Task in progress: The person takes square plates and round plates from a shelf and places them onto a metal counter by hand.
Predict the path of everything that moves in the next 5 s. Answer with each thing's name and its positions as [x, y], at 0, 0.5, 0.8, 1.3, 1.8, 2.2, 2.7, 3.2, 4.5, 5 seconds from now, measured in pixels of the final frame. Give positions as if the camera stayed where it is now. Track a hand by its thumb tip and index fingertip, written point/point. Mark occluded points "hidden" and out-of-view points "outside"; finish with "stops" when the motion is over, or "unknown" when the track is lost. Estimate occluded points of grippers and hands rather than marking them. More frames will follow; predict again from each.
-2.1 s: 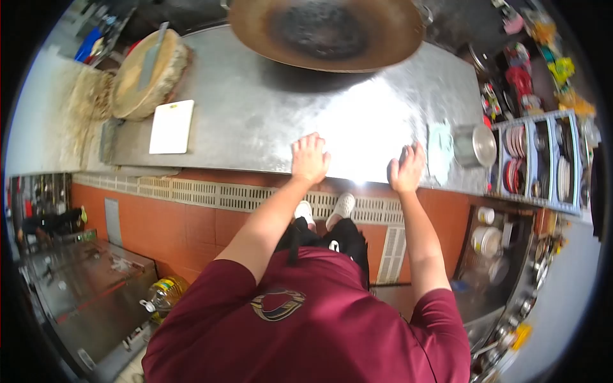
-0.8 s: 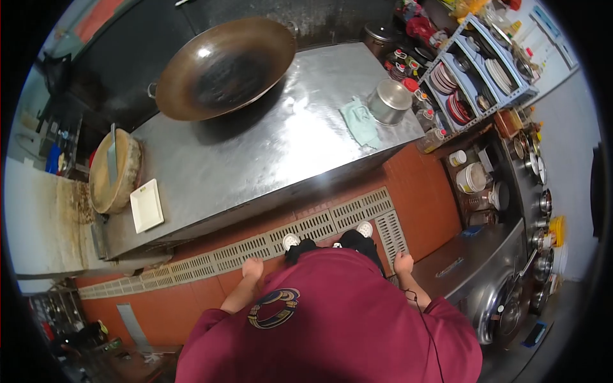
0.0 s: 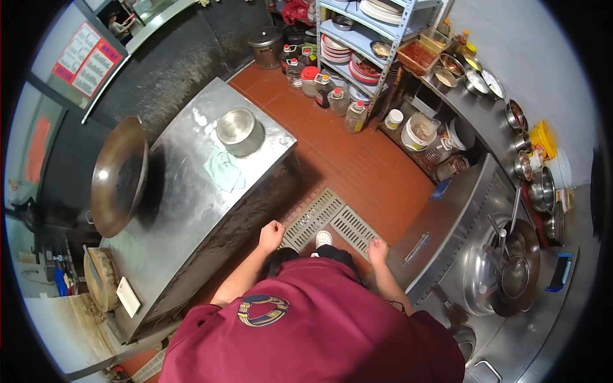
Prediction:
square cream plate with logo: [383, 8] [383, 8] [383, 8] [383, 8] [383, 8] [383, 8] [379, 6] [378, 5] outside [296, 34]
left hand: [282, 227]/[281, 230] [307, 201]/[306, 202] [331, 166]/[329, 168] [334, 103]/[333, 104] [338, 53]/[337, 54] [362, 5]/[358, 6] outside outside [322, 12]/[318, 11] [293, 54]/[287, 55]
right hand: [371, 239]/[369, 242] [385, 225]/[383, 229] [391, 198]/[389, 203] [389, 118]/[389, 123] [376, 50]/[377, 50] [383, 9]/[395, 10] [387, 8]/[388, 10] [388, 6]/[388, 8] [361, 12]/[359, 9] [330, 31]/[328, 35]

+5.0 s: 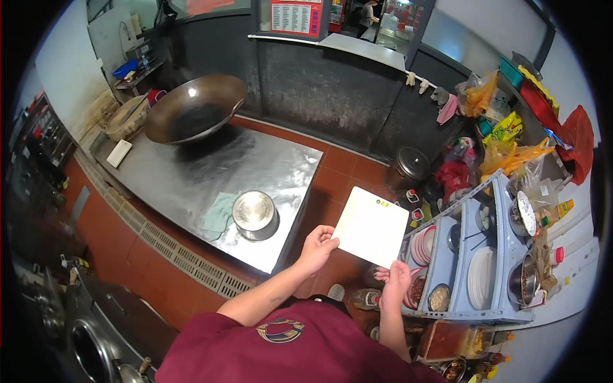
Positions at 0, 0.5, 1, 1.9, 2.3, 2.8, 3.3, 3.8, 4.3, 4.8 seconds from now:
square cream plate with logo: [371, 227] [331, 218] [297, 229] [214, 297] [182, 311] [161, 325] [131, 304] [109, 251] [107, 235] [86, 217]
left hand: [338, 240]/[337, 232] [303, 245]/[297, 233] [287, 269]/[273, 258] [229, 333]/[214, 327] [195, 345]/[183, 338] [177, 354]/[167, 348] [144, 332]/[137, 328] [114, 278]/[110, 275] [109, 261]/[106, 258] [83, 239]/[83, 235]
right hand: [396, 262]/[393, 261] [365, 245]/[364, 244] [339, 235]/[338, 234] [254, 284]/[255, 279] [218, 302]/[220, 299] [188, 316]/[190, 312] [150, 292]/[152, 291] [127, 242]/[128, 240] [123, 230]/[125, 228] [99, 219]/[101, 217]

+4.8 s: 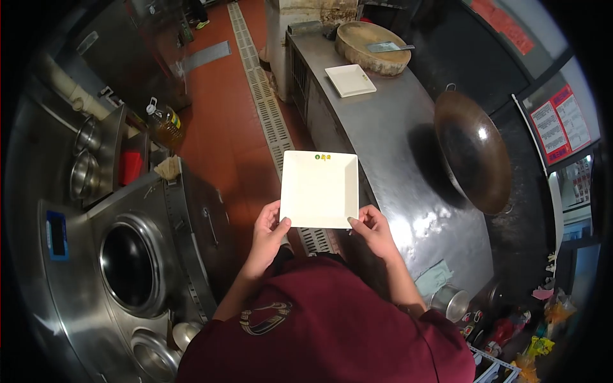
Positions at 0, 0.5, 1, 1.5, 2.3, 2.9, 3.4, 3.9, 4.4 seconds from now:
square cream plate with logo: [320, 190] [298, 164] [311, 135] [335, 98] [350, 91] [343, 83] [347, 82] stops
left hand: [290, 219]/[286, 202] [259, 182]/[260, 168] [280, 138]/[282, 130] [312, 95]/[313, 90] [328, 76]/[332, 74] [323, 65]/[329, 65] [324, 67]/[330, 64] [324, 68]/[329, 65] [330, 66]/[335, 65]
right hand: [352, 220]/[357, 220] [320, 192]/[325, 193] [332, 156]/[336, 158] [356, 113]/[359, 115] [357, 102]/[359, 105] [342, 91]/[344, 94] [334, 85]/[346, 91] [335, 86]/[345, 95] [353, 29]/[355, 33]

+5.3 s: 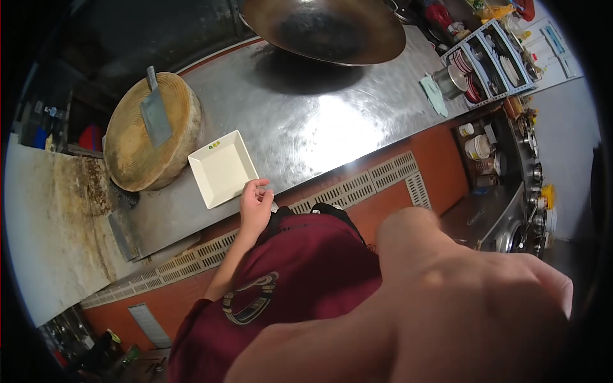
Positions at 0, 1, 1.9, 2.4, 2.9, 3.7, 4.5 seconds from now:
left hand: [270, 191]/[267, 183] [290, 184]/[287, 176] [289, 185]/[287, 179] [316, 185]/[315, 187] [370, 187]/[366, 191] [450, 213]/[444, 214] [469, 187]/[464, 186]
right hand: outside [516, 346]/outside [370, 177]/[358, 164] [390, 201]/[384, 200] [430, 205]/[425, 204] [463, 241]/[460, 238] [477, 228]/[474, 225]

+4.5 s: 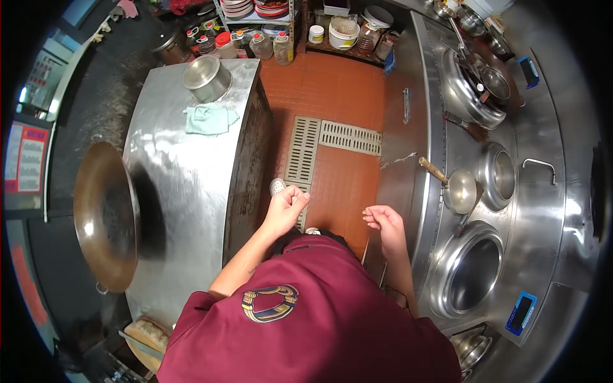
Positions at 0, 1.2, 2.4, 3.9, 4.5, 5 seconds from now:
left hand: [307, 195]/[300, 203] [280, 93]/[276, 100] [337, 29]/[335, 33] outside outside outside
right hand: [375, 210]/[369, 209] [343, 97]/[337, 98] [377, 37]/[373, 39] outside outside outside

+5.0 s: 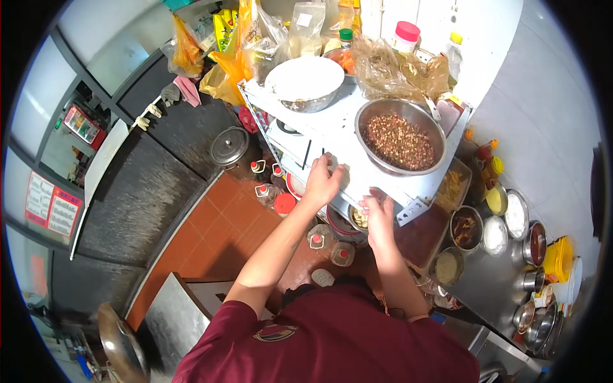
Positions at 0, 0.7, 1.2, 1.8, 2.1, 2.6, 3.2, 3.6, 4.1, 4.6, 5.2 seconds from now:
square cream plate with logo: [356, 177] [357, 174] [350, 176] [332, 169] [300, 186] [234, 300] outside outside outside outside outside
left hand: [340, 166]/[330, 159] [336, 154]/[334, 143] [332, 156]/[327, 151] [303, 181]/[299, 176] [275, 214]/[270, 209] [243, 335]/[235, 331] outside outside outside outside outside
right hand: [367, 196]/[372, 187] [365, 195]/[369, 186] [363, 204]/[374, 189] [347, 223]/[368, 194] [332, 231]/[341, 206] [278, 291]/[278, 290] outside outside outside outside outside

